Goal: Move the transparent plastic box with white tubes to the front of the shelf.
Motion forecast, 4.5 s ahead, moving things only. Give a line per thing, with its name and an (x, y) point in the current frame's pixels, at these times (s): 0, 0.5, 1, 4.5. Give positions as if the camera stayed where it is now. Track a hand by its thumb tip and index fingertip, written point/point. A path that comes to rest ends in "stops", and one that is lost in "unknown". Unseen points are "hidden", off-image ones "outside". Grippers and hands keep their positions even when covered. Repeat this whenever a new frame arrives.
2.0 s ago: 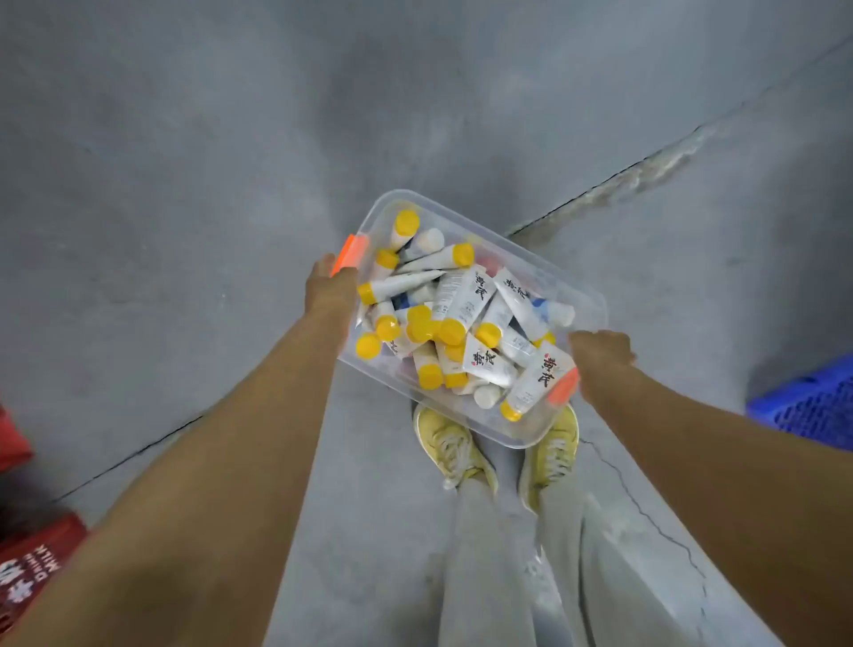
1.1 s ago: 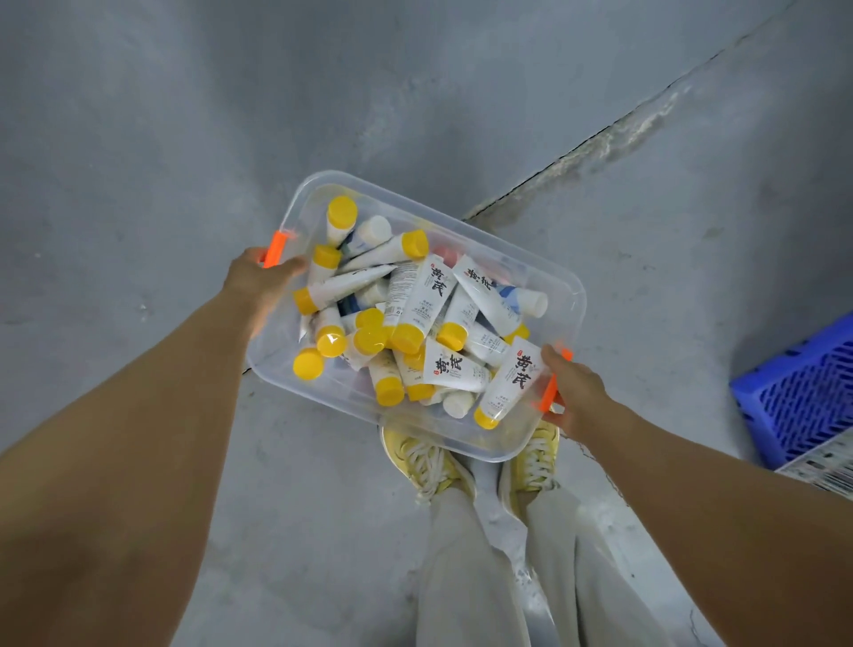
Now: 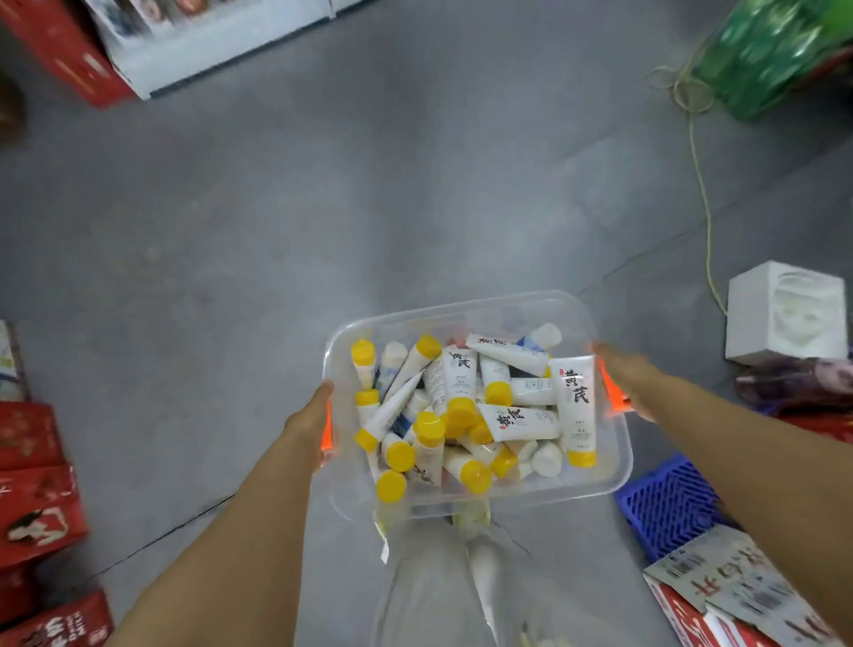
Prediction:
transparent plastic box with orange latches: (476, 404) (543, 295) (603, 93) outside
left hand: (333, 379)/(333, 411) (386, 245)/(388, 286) (462, 36)/(459, 84) outside
right hand: (593, 338)/(602, 365) (675, 231)/(668, 266) (736, 41)/(723, 93) outside

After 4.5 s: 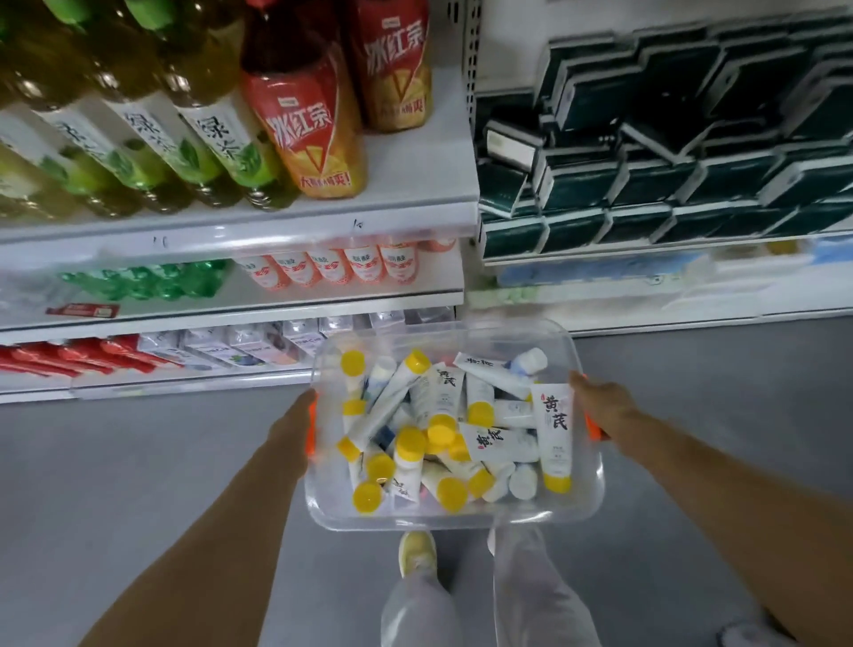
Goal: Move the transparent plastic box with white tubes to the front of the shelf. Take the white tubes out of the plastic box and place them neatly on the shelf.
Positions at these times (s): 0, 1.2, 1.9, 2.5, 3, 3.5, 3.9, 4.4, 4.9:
transparent plastic box with orange latches: (453, 427) (457, 406) (456, 420) (456, 420) (456, 420) (456, 420) (456, 420) hidden hidden
white tube with yellow cap: (554, 435) (554, 435) (562, 428) (694, 482) outside outside outside outside outside
white tube with yellow cap: (445, 400) (445, 400) (455, 381) (529, 494) (695, 411) outside outside outside outside
left hand: (321, 388)/(321, 411) (401, 381)/(373, 369) (463, 395)/(433, 391) (597, 512)/(574, 490) (811, 438)/(718, 406) outside outside outside outside
right hand: (572, 373)/(579, 407) (557, 353)/(564, 330) (549, 395)/(550, 398) (667, 358)/(691, 377) outside outside outside outside outside

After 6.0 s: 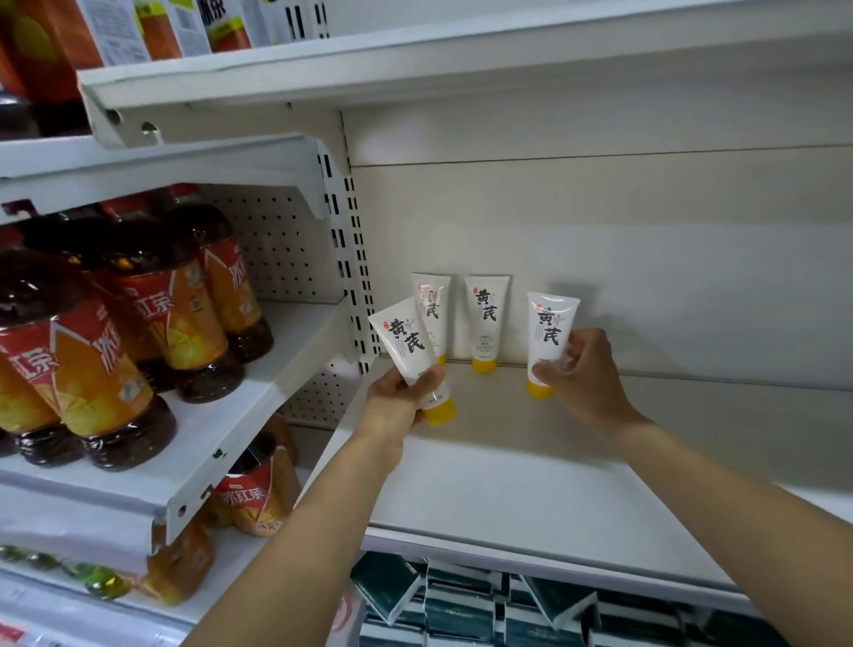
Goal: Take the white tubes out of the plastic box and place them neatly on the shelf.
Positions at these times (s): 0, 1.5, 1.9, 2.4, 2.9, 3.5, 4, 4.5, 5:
white tube with yellow cap: (412, 358) (491, 339) (489, 339) (501, 333) (545, 335) (554, 332) (546, 340) (506, 357) (446, 352)
white tube with yellow cap: (432, 307) (432, 312) (412, 312) stops
white tube with yellow cap: (486, 321) (486, 321) (486, 321) (486, 321) (485, 318) (465, 316) stops
left hand: (442, 369)/(436, 360) (452, 347)/(422, 336) (431, 346)/(403, 337) (438, 334)/(420, 333) (510, 354)/(470, 340) (483, 347)/(447, 336) (480, 350)/(443, 336) (520, 396)/(510, 380) (463, 380)/(460, 369)
right hand: (534, 369)/(561, 352) (470, 390)/(490, 380) (473, 390)/(491, 379) (481, 385)/(499, 373) (515, 387)/(534, 370) (523, 392)/(542, 375) (516, 394)/(535, 380) (483, 417)/(494, 399) (533, 397)/(556, 387)

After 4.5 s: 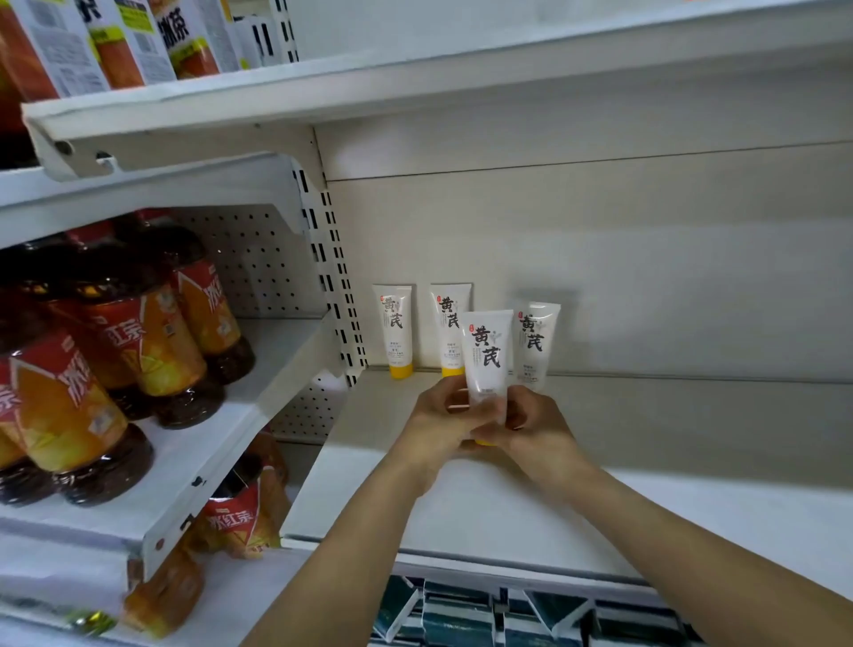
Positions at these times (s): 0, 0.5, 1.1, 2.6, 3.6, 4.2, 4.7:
white tube with yellow cap: (536, 344) (536, 344) (518, 336) (511, 326) stops
white tube with yellow cap: (488, 367) (428, 364) (414, 353) (441, 357) (575, 332) stops
left hand: (504, 406)/(495, 389) (447, 392)/(444, 380) (438, 379)/(431, 365) (467, 383)/(458, 370) (533, 369)/(515, 367) (490, 388)/(491, 386) (331, 572)/(338, 562)
right hand: (469, 428)/(479, 410) (519, 404)/(542, 393) (504, 375)/(515, 347) (491, 391)/(496, 378) (555, 369)/(567, 350) (574, 377)/(595, 367) (394, 536)/(402, 539)

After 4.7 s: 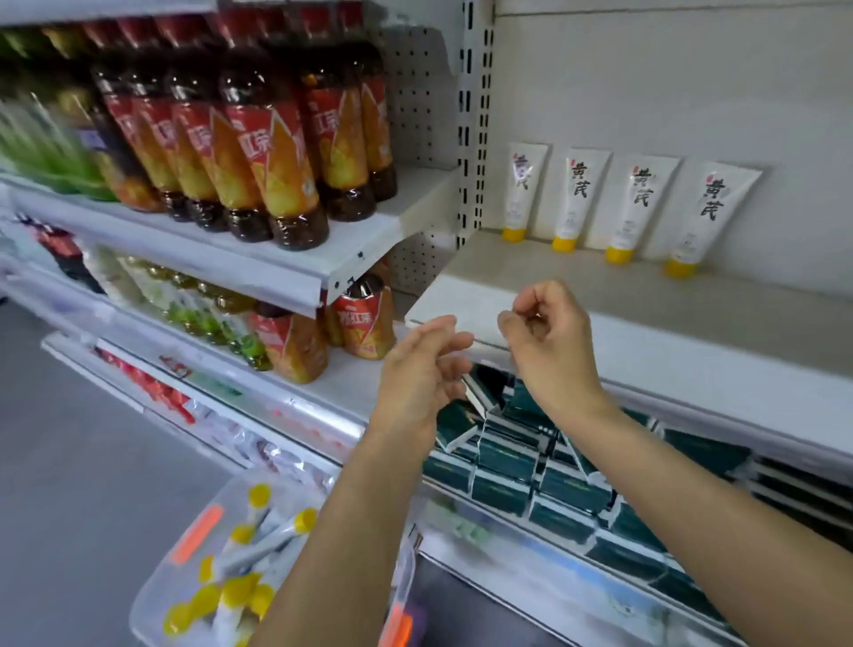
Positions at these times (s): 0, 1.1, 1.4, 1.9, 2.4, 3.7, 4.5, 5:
white tube with yellow cap: hidden (291, 584) (296, 597) (288, 546) (290, 505) (669, 309) (792, 233) (779, 231)
white tube with yellow cap: hidden (285, 643) (287, 644) (253, 634) (224, 598) (549, 363) (649, 309) (658, 306)
left hand: (457, 323)/(459, 323) (287, 624)/(273, 635) (289, 622)/(284, 644) (236, 626)/(249, 621) (245, 539)/(254, 548) (557, 306)/(549, 315) (642, 262)/(629, 271) (651, 262)/(635, 272)
right hand: (506, 315)/(516, 311) (321, 596)/(299, 584) (311, 600)/(291, 583) (296, 536)/(310, 520) (320, 475)/(323, 488) (644, 340)/(638, 323) (747, 261)/(757, 250) (736, 261)/(757, 253)

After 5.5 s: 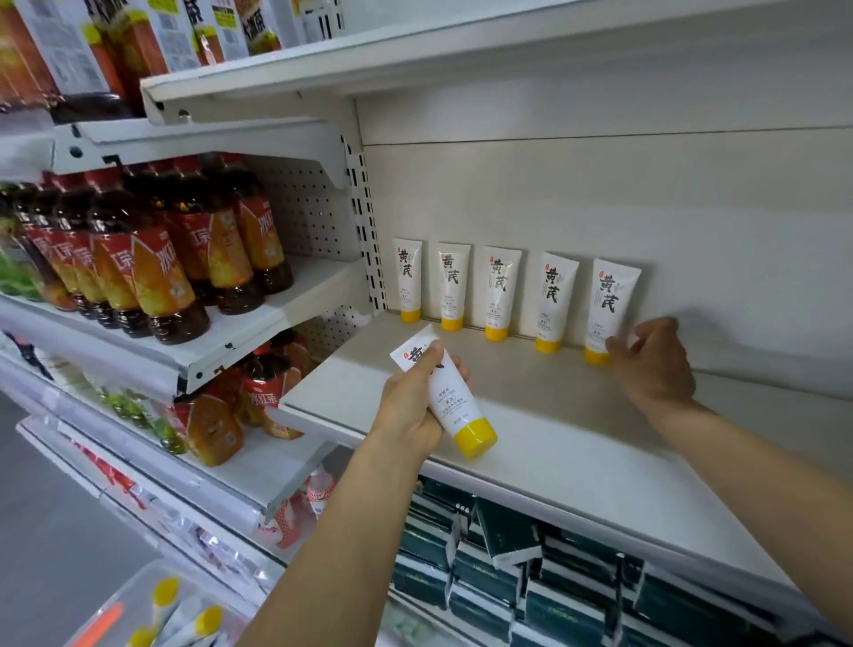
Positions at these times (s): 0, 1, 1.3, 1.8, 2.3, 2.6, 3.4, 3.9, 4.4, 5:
white tube with yellow cap: (445, 392) (288, 389) (311, 346) (379, 294) (380, 289) (380, 287) (380, 285) (380, 285) hidden hidden
left hand: (449, 348)/(451, 357) (298, 350)/(309, 354) (310, 319)/(323, 320) (341, 310)/(346, 308) (354, 305)/(361, 313) (349, 308)/(356, 312) (264, 366)/(280, 366) (104, 557)/(117, 551) outside outside
right hand: (614, 341)/(641, 336) (293, 436)/(311, 418) (317, 387)/(332, 372) (372, 329)/(389, 316) (372, 321)/(384, 304) (371, 320)/(387, 304) (319, 347)/(319, 341) (185, 535)/(181, 530) outside outside

